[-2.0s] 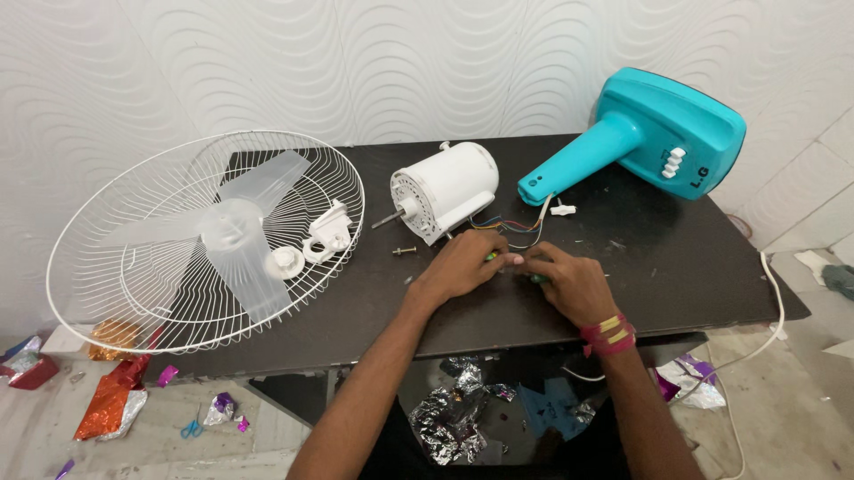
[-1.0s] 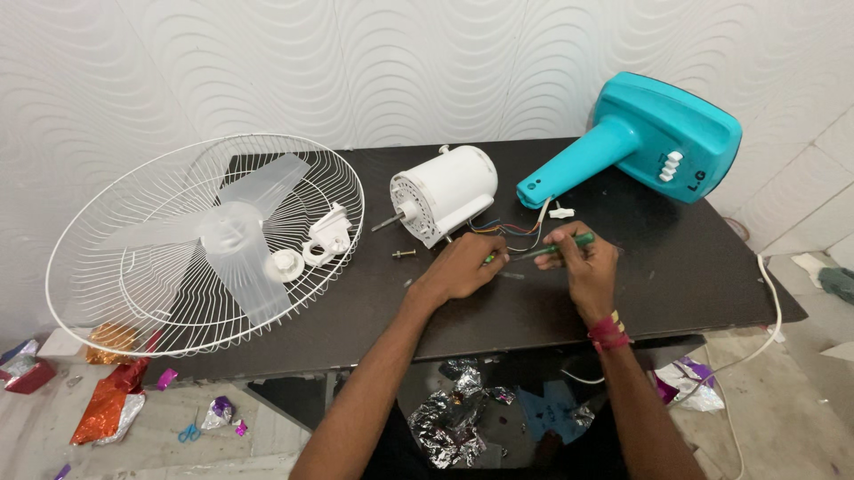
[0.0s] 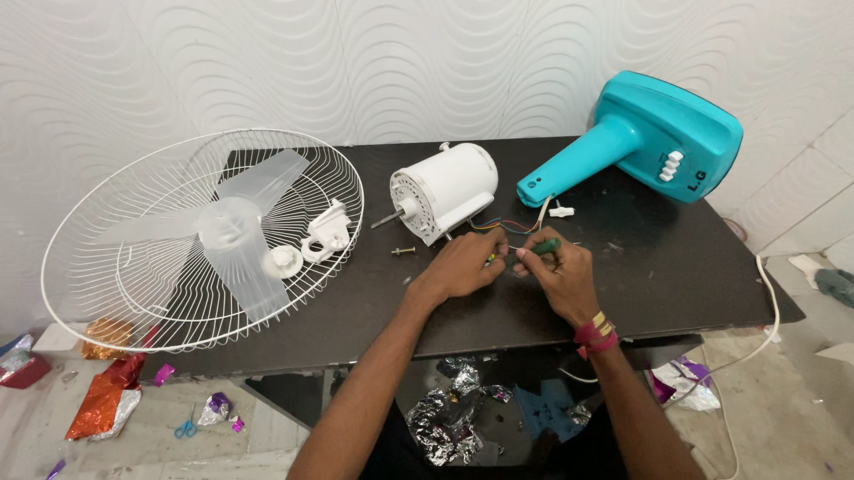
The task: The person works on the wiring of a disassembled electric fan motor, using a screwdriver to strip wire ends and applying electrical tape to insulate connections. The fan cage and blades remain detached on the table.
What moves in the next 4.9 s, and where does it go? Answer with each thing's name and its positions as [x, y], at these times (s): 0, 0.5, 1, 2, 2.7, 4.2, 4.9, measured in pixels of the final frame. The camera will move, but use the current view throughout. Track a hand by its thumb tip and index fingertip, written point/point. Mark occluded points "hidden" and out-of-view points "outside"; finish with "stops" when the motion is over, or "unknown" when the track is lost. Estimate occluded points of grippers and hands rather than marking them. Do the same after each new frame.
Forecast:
green-handled screwdriver: [536, 248] [539, 247] [531, 252] [560, 245] [537, 255] [525, 260] [516, 249]
small tape roll with yellow-green label: [491, 259] [491, 259] [489, 259] [482, 256] [480, 249] [475, 240] [477, 240]
left hand: [500, 260]/[499, 249] [501, 260]/[499, 249] [499, 263]/[500, 251] [495, 260]/[498, 248] [500, 250]/[504, 235] [495, 242]/[499, 231] [493, 242]/[498, 231]
right hand: [520, 250]/[525, 252] [522, 248]/[528, 252] [512, 252]/[521, 254] [541, 238]/[538, 243] [514, 260]/[520, 256] [512, 271]/[521, 271] [515, 265]/[528, 263]

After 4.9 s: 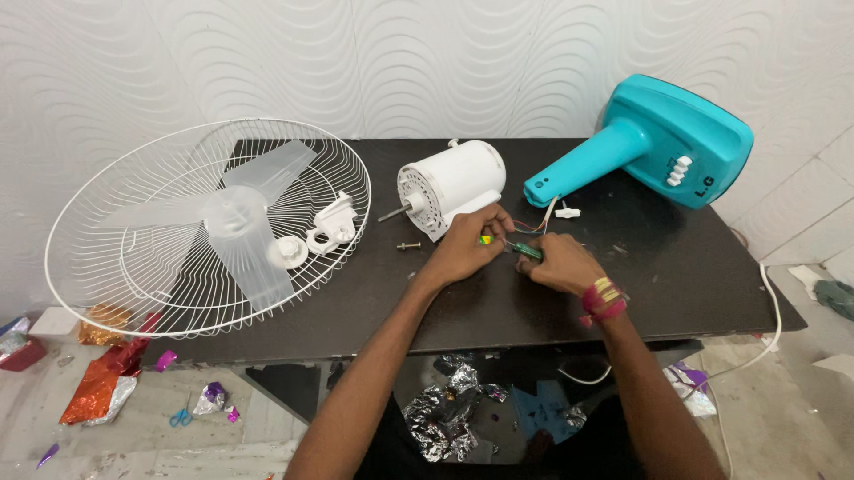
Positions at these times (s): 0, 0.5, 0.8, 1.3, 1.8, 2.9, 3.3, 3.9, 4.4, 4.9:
green-handled screwdriver: [523, 249] [533, 244] [534, 245] [539, 240] [543, 248] [527, 248] [530, 244] [563, 215] [547, 229] [547, 237]
right hand: [522, 265]/[535, 263] [521, 267]/[542, 261] [528, 264]/[547, 263] [530, 265]/[554, 261] [542, 262]/[540, 262] [533, 272]/[549, 258] [532, 272]/[547, 255] [545, 239]/[566, 236] [519, 241]/[528, 248] [526, 247]/[527, 249]

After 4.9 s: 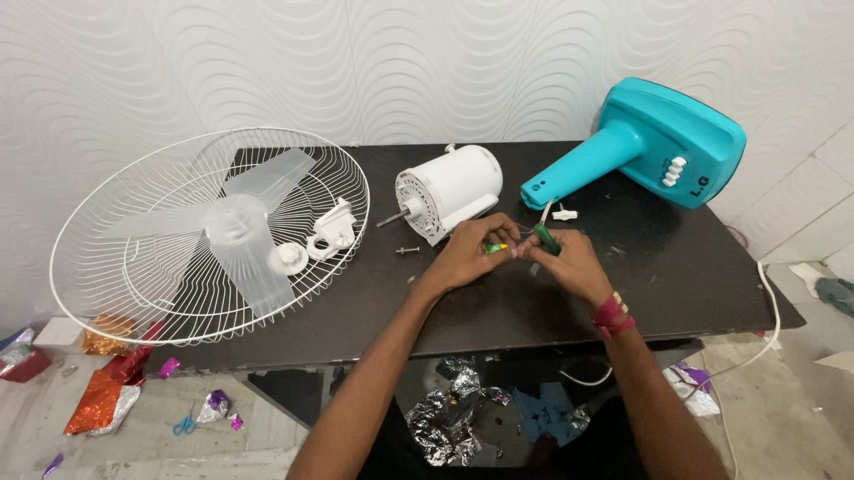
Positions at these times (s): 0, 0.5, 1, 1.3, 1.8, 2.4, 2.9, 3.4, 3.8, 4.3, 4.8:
green-handled screwdriver: [546, 240] [565, 243] [554, 263] [557, 262] [560, 238] [539, 247] [534, 248] [542, 248] [536, 253] [542, 262] [538, 265]
small tape roll with yellow-green label: [495, 248] [492, 247] [498, 268] [498, 270] [498, 264] [497, 264] [500, 262] [498, 259] [496, 248] [491, 238] [492, 247]
left hand: [513, 253]/[516, 238] [512, 253]/[503, 246] [507, 277]/[499, 264] [507, 281]/[498, 269] [508, 268]/[504, 261] [506, 268]/[504, 258] [510, 261]/[494, 267] [502, 252]/[495, 257] [494, 234]/[499, 248] [507, 247]/[503, 247] [504, 263]/[502, 258]
right hand: [526, 250]/[526, 252] [547, 253]/[542, 261] [534, 282]/[542, 280] [542, 275]/[554, 276] [555, 230]/[547, 237] [525, 245]/[526, 250] [519, 246]/[525, 256] [529, 245]/[528, 257] [524, 259]/[517, 250] [518, 259]/[518, 259] [524, 268]/[524, 271]

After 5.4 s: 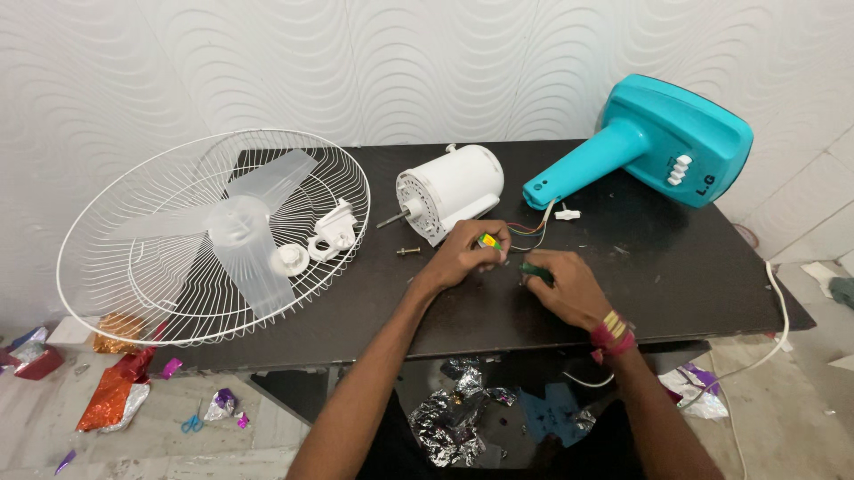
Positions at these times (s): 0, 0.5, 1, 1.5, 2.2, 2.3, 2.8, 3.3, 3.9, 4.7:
green-handled screwdriver: [535, 271] [542, 273] [553, 264] [549, 246] [561, 248] [562, 250] [555, 255] [555, 246] [549, 255] [553, 255]
small tape roll with yellow-green label: [490, 243] [489, 243] [487, 242] [493, 250] [489, 246] [490, 248] [526, 278] [499, 269] [491, 273] [484, 264]
left hand: [501, 256]/[499, 255] [497, 244]/[497, 254] [496, 244]/[496, 254] [493, 236]/[499, 251] [512, 255]/[495, 254] [512, 249]/[493, 261] [495, 262]/[503, 253] [511, 274]/[505, 265] [500, 270]/[500, 259] [495, 269]/[498, 258]
right hand: [528, 278]/[532, 274] [544, 290]/[557, 277] [541, 294]/[571, 274] [520, 256]/[519, 258] [539, 259]/[537, 265] [541, 261]/[538, 267] [535, 267]/[536, 275] [533, 260]/[538, 274] [527, 271]/[540, 282] [529, 270]/[543, 272]

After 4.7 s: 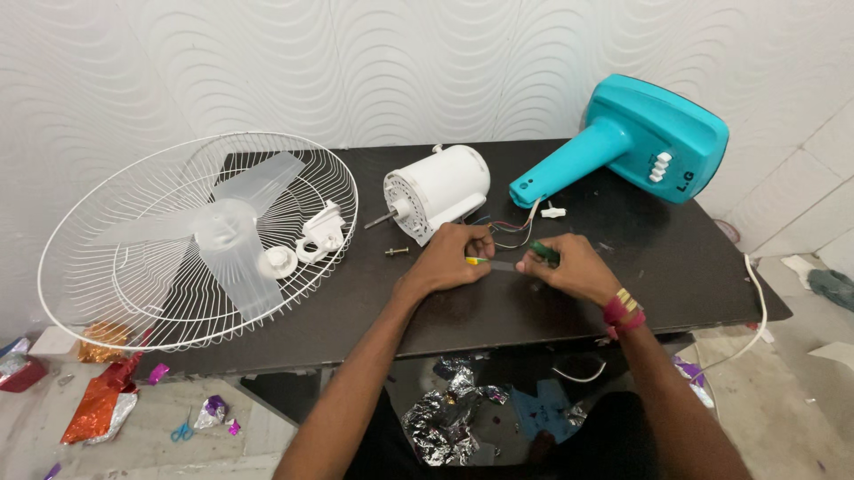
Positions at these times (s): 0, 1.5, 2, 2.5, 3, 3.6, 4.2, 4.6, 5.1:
green-handled screwdriver: [543, 252] [540, 248] [536, 252] [525, 261] [520, 265] [561, 250] [525, 267] [518, 270] [527, 269]
small tape roll with yellow-green label: [475, 261] [482, 269] [483, 270] [483, 269] [470, 252] [470, 257] [473, 261] [485, 277] [459, 257]
left hand: [486, 266]/[489, 255] [488, 280]/[484, 265] [490, 277]/[482, 266] [489, 280]/[477, 270] [485, 263]/[480, 262] [482, 268]/[480, 264] [489, 275]/[487, 267] [494, 285]/[494, 272] [465, 262]/[464, 246]
right hand: [520, 267]/[533, 268] [526, 245]/[525, 248] [519, 250]/[519, 253] [511, 257]/[513, 261] [505, 264]/[510, 269] [548, 250]/[541, 260] [501, 274]/[504, 273] [507, 278]/[513, 274] [508, 276]/[516, 277]

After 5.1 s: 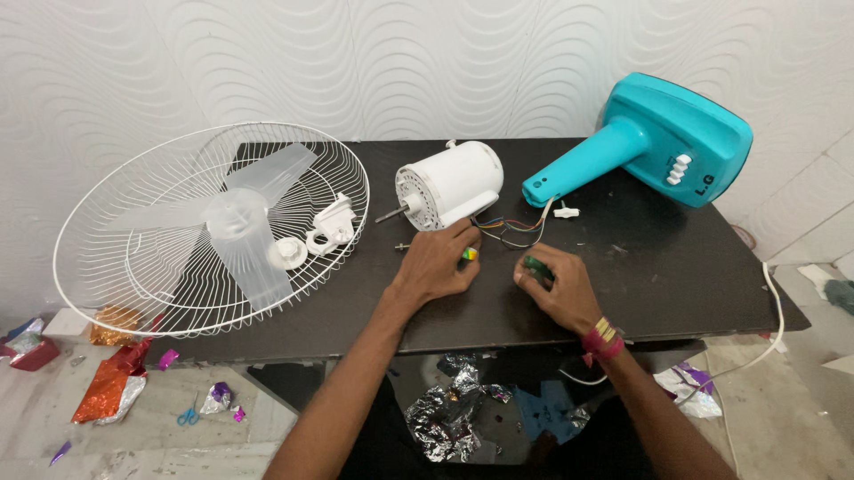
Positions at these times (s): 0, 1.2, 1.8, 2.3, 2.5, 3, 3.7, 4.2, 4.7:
green-handled screwdriver: [536, 268] [523, 267] [515, 250] [532, 238] [517, 240] [528, 239] [505, 244] [509, 242] [525, 236]
small tape roll with yellow-green label: [468, 255] [470, 258] [471, 259] [458, 244] [458, 240] [461, 246] [466, 264] stops
left hand: [474, 260]/[473, 244] [472, 265]/[472, 245] [473, 267]/[472, 246] [475, 248]/[475, 243] [467, 244]/[474, 240] [475, 250]/[481, 228] [483, 260]/[451, 265] [479, 266]/[471, 255] [479, 260]/[463, 262]
right hand: [516, 275]/[525, 276] [511, 275]/[510, 251] [506, 283]/[523, 269] [500, 252]/[507, 251] [487, 253]/[489, 255] [497, 247]/[500, 250] [494, 270]/[512, 270] [490, 270]/[522, 266] [514, 214]/[508, 241]

